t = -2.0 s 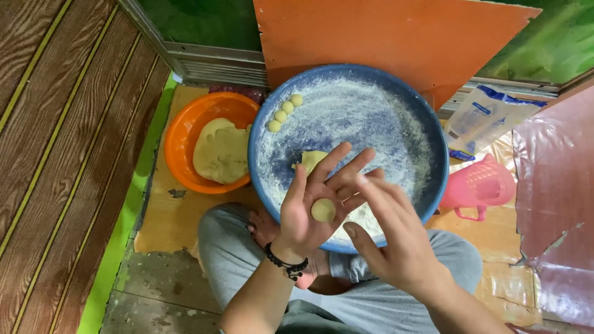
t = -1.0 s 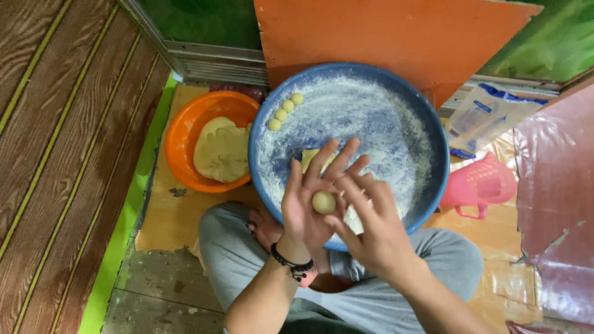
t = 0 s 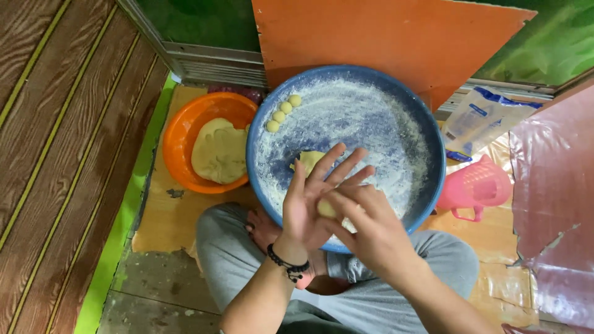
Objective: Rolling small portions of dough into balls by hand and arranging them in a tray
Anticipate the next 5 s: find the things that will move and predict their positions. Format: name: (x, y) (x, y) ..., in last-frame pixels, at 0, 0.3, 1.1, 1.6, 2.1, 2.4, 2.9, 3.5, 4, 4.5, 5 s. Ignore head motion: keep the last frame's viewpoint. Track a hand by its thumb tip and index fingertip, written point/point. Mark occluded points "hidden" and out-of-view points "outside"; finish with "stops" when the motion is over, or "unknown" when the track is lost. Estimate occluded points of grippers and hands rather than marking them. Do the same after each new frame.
small round dough ball: (327, 208) (324, 205) (324, 203) (316, 203) (324, 200) (312, 197) (317, 200) (320, 202) (326, 206) (323, 210) (323, 212)
left hand: (299, 165)/(343, 147) (296, 160)/(339, 146) (298, 164)/(340, 148) (292, 161)/(331, 147) (301, 163)/(340, 148) (301, 166)/(317, 142) (320, 182)/(309, 137) (313, 175)/(323, 143) (310, 170)/(344, 145) (313, 174)/(357, 152) (318, 180)/(356, 153)
right hand: (325, 224)/(324, 197) (347, 220)/(361, 177) (326, 221)/(322, 195) (350, 212)/(358, 175) (324, 213)/(323, 191) (347, 211)/(365, 168) (322, 232)/(342, 185) (336, 230)/(368, 178) (332, 236)/(334, 199) (327, 236)/(326, 199) (333, 226)/(339, 187)

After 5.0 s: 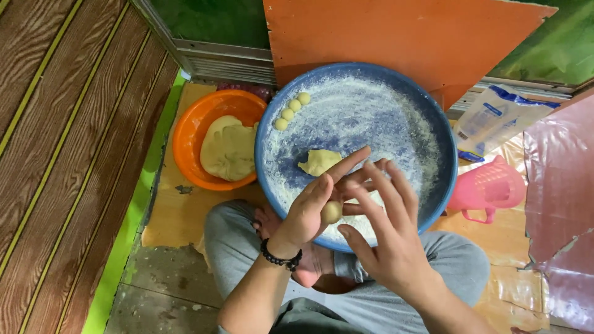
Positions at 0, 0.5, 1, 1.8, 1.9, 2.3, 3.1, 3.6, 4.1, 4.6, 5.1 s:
small round dough ball: (331, 212) (336, 212) (332, 203) (329, 197) (329, 197) (335, 201) (326, 196) (323, 188) (343, 195) (342, 195) (335, 204)
left hand: (328, 180)/(366, 154) (314, 160)/(360, 150) (308, 164)/(343, 151) (306, 161)/(337, 140) (312, 159)/(340, 139) (303, 164)/(334, 132) (297, 162)/(337, 142) (310, 156)/(322, 132) (345, 180)/(340, 138) (339, 157)/(379, 156) (328, 161)/(366, 152)
right hand: (341, 225)/(349, 187) (333, 227)/(329, 198) (347, 213)/(362, 179) (324, 237)/(325, 192) (346, 233)/(353, 184) (331, 224)/(336, 186) (326, 233)/(336, 194) (365, 197)/(383, 160) (362, 218)/(372, 185) (358, 221)/(359, 191) (333, 216)/(328, 191)

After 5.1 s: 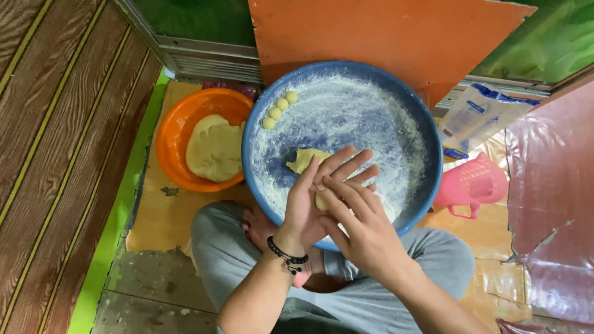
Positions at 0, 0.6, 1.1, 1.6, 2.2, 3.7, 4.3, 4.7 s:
small round dough ball: (322, 200) (319, 198) (319, 203) (316, 201) (312, 198) stops
left hand: (314, 157)/(352, 146) (300, 160)/(327, 145) (307, 163)/(342, 152) (306, 164)/(342, 151) (297, 164)/(328, 151) (293, 170)/(314, 150) (293, 170)/(314, 145) (285, 166)/(312, 144)
right hand: (321, 213)/(315, 188) (345, 210)/(352, 175) (323, 223)/(312, 196) (324, 222)/(311, 193) (326, 227)/(320, 187) (310, 205)/(308, 180) (300, 225)/(295, 189) (310, 203)/(308, 179)

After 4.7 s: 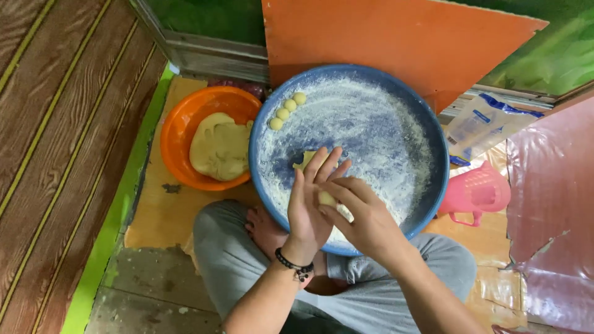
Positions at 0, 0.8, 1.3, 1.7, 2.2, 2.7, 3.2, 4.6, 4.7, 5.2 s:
small round dough ball: (327, 199) (309, 197) (336, 153) (346, 88) (355, 85) (328, 104) stops
irregular dough lump: (308, 161) (308, 161) (308, 161) (308, 161) (308, 161) (308, 161) (344, 181) (339, 175) stops
left hand: (297, 169)/(324, 147) (299, 171)/(320, 158) (309, 171)/(309, 153) (379, 252)/(391, 240) (382, 267)/(393, 260) (284, 182)/(318, 175) (341, 195)/(343, 159) (345, 176)/(336, 175) (344, 182)/(337, 175) (344, 189)/(341, 159)
right hand: (321, 206)/(320, 183) (310, 212)/(307, 186) (339, 157)/(332, 144) (350, 102)/(340, 81) (356, 102)/(354, 78) (317, 217)/(306, 196) (342, 190)/(341, 171) (381, 183)/(376, 166) (388, 182)/(379, 171) (387, 172)/(382, 186)

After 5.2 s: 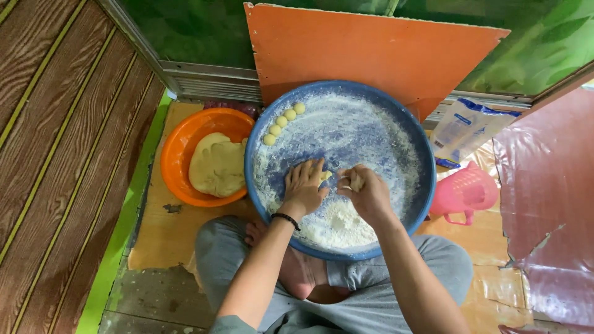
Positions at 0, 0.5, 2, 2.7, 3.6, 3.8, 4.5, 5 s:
small flattened dough piece: (356, 181) (340, 186) (309, 204) (322, 206) (310, 207) (311, 209) (278, 193) (283, 193)
irregular dough lump: (320, 176) (314, 180) (300, 173) (300, 173) (300, 173) (300, 173) (308, 176) (314, 175)
left hand: (326, 187)/(321, 160) (320, 190)/(315, 160) (314, 202)/(315, 206) (318, 214)/(319, 212) (314, 208)/(310, 205) (316, 215)/(314, 206) (276, 199)/(276, 184) (280, 200)/(279, 184)
right hand: (359, 167)/(355, 179) (338, 186)/(332, 169) (314, 209)/(312, 196) (328, 198)/(324, 188) (311, 218)/(314, 198) (321, 213)/(316, 205) (326, 173)/(326, 168) (342, 176)/(331, 173)

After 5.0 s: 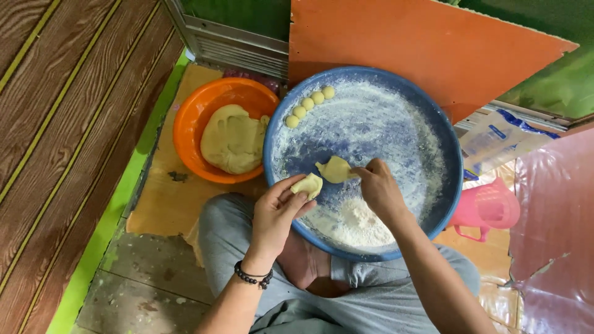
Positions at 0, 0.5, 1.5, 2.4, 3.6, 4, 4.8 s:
small flattened dough piece: (307, 186) (325, 187) (335, 192) (345, 202) hidden (331, 197) (342, 191)
left hand: (304, 193)/(304, 175) (319, 195)/(320, 175) (328, 197)/(328, 186) (336, 202)/(340, 197) (317, 194)/(324, 181) (327, 200)/(328, 171) (335, 189)/(334, 180)
right hand: (366, 175)/(353, 170) (333, 195)/(341, 184) (333, 206)/(337, 177) (335, 208)/(334, 186) (315, 209)/(314, 188) (334, 203)/(333, 196) (340, 200)/(342, 182)

